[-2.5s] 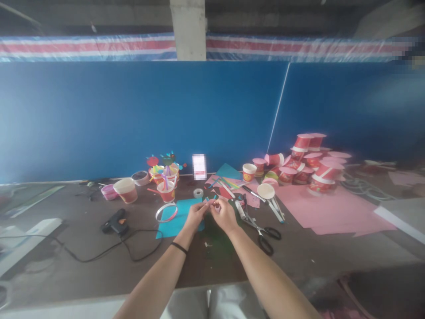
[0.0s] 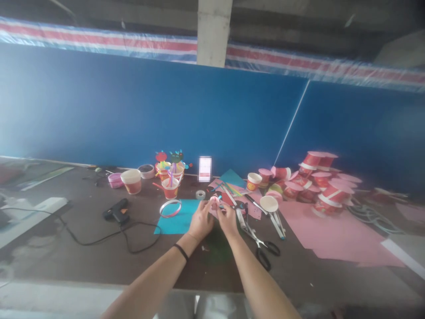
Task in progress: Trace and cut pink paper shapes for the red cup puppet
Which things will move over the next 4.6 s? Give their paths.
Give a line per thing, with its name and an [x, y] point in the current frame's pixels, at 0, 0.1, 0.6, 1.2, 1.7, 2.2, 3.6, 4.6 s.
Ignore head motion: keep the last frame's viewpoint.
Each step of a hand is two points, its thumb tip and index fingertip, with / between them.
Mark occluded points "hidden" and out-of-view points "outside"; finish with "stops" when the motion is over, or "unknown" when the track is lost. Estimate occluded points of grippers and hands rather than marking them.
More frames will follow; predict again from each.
red paper cup with straws: [171, 189] [171, 189] [171, 189] [171, 189] [171, 189] [170, 191] [173, 187] [207, 226]
white marker pen: [221, 205] [221, 205] [220, 206] [227, 197] [225, 198] [224, 198] [224, 198] hidden
left hand: [210, 214]/[213, 199] [206, 211]/[206, 195] [208, 207]/[208, 206] [210, 208]/[207, 200] [156, 188]/[142, 186] [168, 182]/[163, 180] [172, 178]/[171, 177] [205, 208]/[205, 209]
right hand: [218, 206]/[215, 208] [218, 207]/[217, 208] [216, 209]/[217, 210] [216, 207]/[220, 214] [219, 206]/[224, 215] [218, 207]/[225, 216] [217, 207]/[223, 215] [212, 195]/[211, 192]

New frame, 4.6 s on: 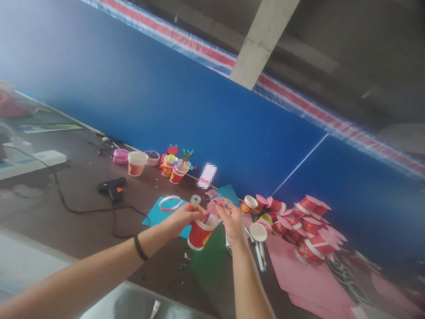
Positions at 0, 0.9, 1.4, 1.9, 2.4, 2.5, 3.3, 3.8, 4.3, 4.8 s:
pink paper puppet head: [216, 206] [214, 208] [214, 207] [214, 209] [213, 208] [213, 208] [213, 210] [202, 199] [209, 199] [216, 201]
red paper cup with straws: [200, 233] [198, 239] [199, 241] [198, 242] [198, 241] [198, 241] [197, 245] [192, 234] [194, 229] [201, 237]
white marker pen: hidden hidden hidden hidden hidden hidden hidden [211, 216] [217, 216] [225, 217]
left hand: [207, 215]/[206, 216] [204, 220]/[203, 221] [205, 222]/[203, 224] [203, 223]/[203, 225] [202, 222]/[201, 224] [201, 222]/[201, 223] [202, 225]/[202, 226] [195, 213]/[192, 216] [187, 213]/[194, 204] [196, 218]/[202, 215]
right hand: [217, 205]/[216, 201] [213, 208]/[216, 206] [214, 209]/[216, 205] [213, 210]/[217, 209] [215, 210]/[218, 219] [215, 210]/[216, 218] [211, 208]/[211, 205] [195, 230]/[201, 210] [197, 224]/[201, 209] [209, 230]/[207, 214]

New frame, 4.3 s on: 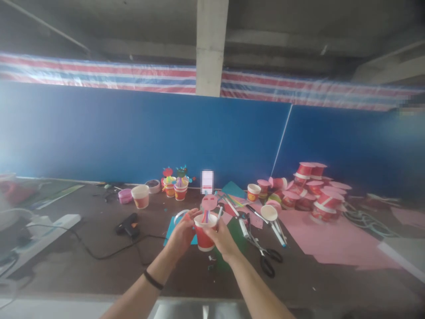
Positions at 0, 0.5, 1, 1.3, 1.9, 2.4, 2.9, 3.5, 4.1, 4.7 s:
pink paper puppet head: [209, 202] [215, 201] [211, 201] [211, 201] [211, 205] [218, 202] [215, 205] stops
red paper cup with straws: [206, 232] [214, 236] [215, 229] stops
left hand: [195, 222]/[199, 212] [202, 222]/[208, 218] [203, 223]/[209, 214] [203, 222]/[208, 216] [205, 223]/[208, 220] [205, 215]/[206, 213] [206, 219]/[207, 219] [214, 234]/[210, 216] [214, 234]/[203, 211] [214, 235]/[204, 212]
right hand: [205, 227]/[205, 213] [215, 228]/[211, 216] [213, 226]/[211, 211] [211, 225]/[210, 210] [212, 226]/[212, 211] [216, 222]/[219, 208] [213, 228]/[218, 211] stops

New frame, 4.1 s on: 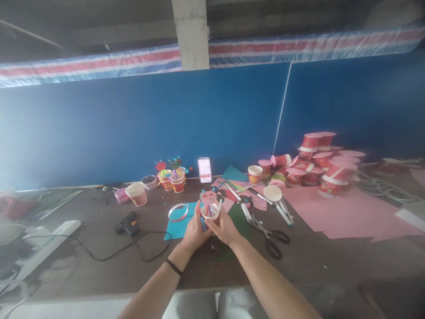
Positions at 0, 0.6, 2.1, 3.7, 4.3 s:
pink paper puppet head: [209, 198] [209, 198] hidden [158, 181] [159, 182]
red paper cup with straws: [210, 216] [210, 217] hidden [158, 194] [160, 195]
white marker pen: [220, 205] [219, 206] [231, 193] stops
right hand: [208, 221]/[213, 201] [208, 221]/[213, 200] [216, 214]/[225, 196] [215, 214]/[222, 197] [235, 201]/[236, 196]

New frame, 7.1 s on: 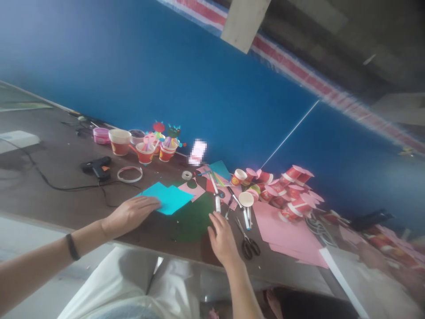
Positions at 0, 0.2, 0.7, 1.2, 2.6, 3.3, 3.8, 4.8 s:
turquoise paper sheet: [167, 198] [165, 202] [161, 204] [168, 202] [168, 198] [163, 193] [158, 179] [155, 172]
white glue stick: [218, 206] [221, 200] [221, 196] stops
dark green paper sheet: [194, 219] [194, 219] [178, 225] [175, 228] [172, 225] [176, 223] [174, 217] [183, 232]
pink paper with round cutout: [193, 190] [193, 190] [193, 190] [193, 190] [193, 190] [196, 196] [203, 202] [199, 207]
left hand: [150, 211]/[163, 208] [154, 216]/[164, 214] [156, 235]/[171, 210] [157, 236]/[172, 209] [159, 233]/[171, 208] [162, 216]/[165, 199] [165, 200]/[161, 187] [188, 226]/[199, 218]
right hand: [212, 227]/[210, 215] [219, 218]/[224, 207] [187, 223]/[192, 209] [186, 224]/[194, 211] [188, 223]/[193, 212] [198, 225]/[198, 217] [197, 225]/[196, 217] [206, 232]/[205, 220]

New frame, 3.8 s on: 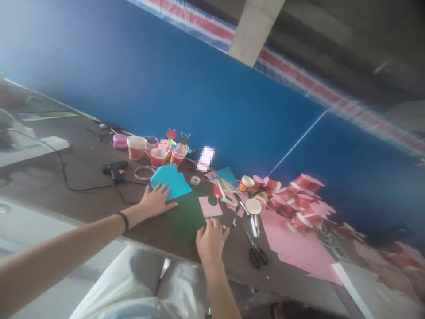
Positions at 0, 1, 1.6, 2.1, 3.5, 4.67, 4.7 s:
dark green paper sheet: [186, 219] [194, 235] [193, 238] [191, 240] [190, 238] [199, 235] [199, 235]
pink paper with round cutout: [211, 206] [208, 211] [206, 214] [205, 219] [203, 211] stops
small white tape roll: [195, 181] [195, 181] [195, 181] [195, 181] [195, 181] [203, 184] [203, 187]
left hand: [177, 203]/[172, 190] [198, 229]/[208, 222] [194, 232]/[207, 226] [193, 232]/[199, 233] [192, 231]/[199, 221] [189, 237]/[198, 229] [189, 239]/[198, 229]
right hand: [206, 229]/[205, 221] [215, 236]/[214, 224] [207, 230]/[214, 217] [204, 234]/[205, 223] [207, 229]/[218, 215] [205, 192]/[203, 188] [205, 194]/[204, 190]

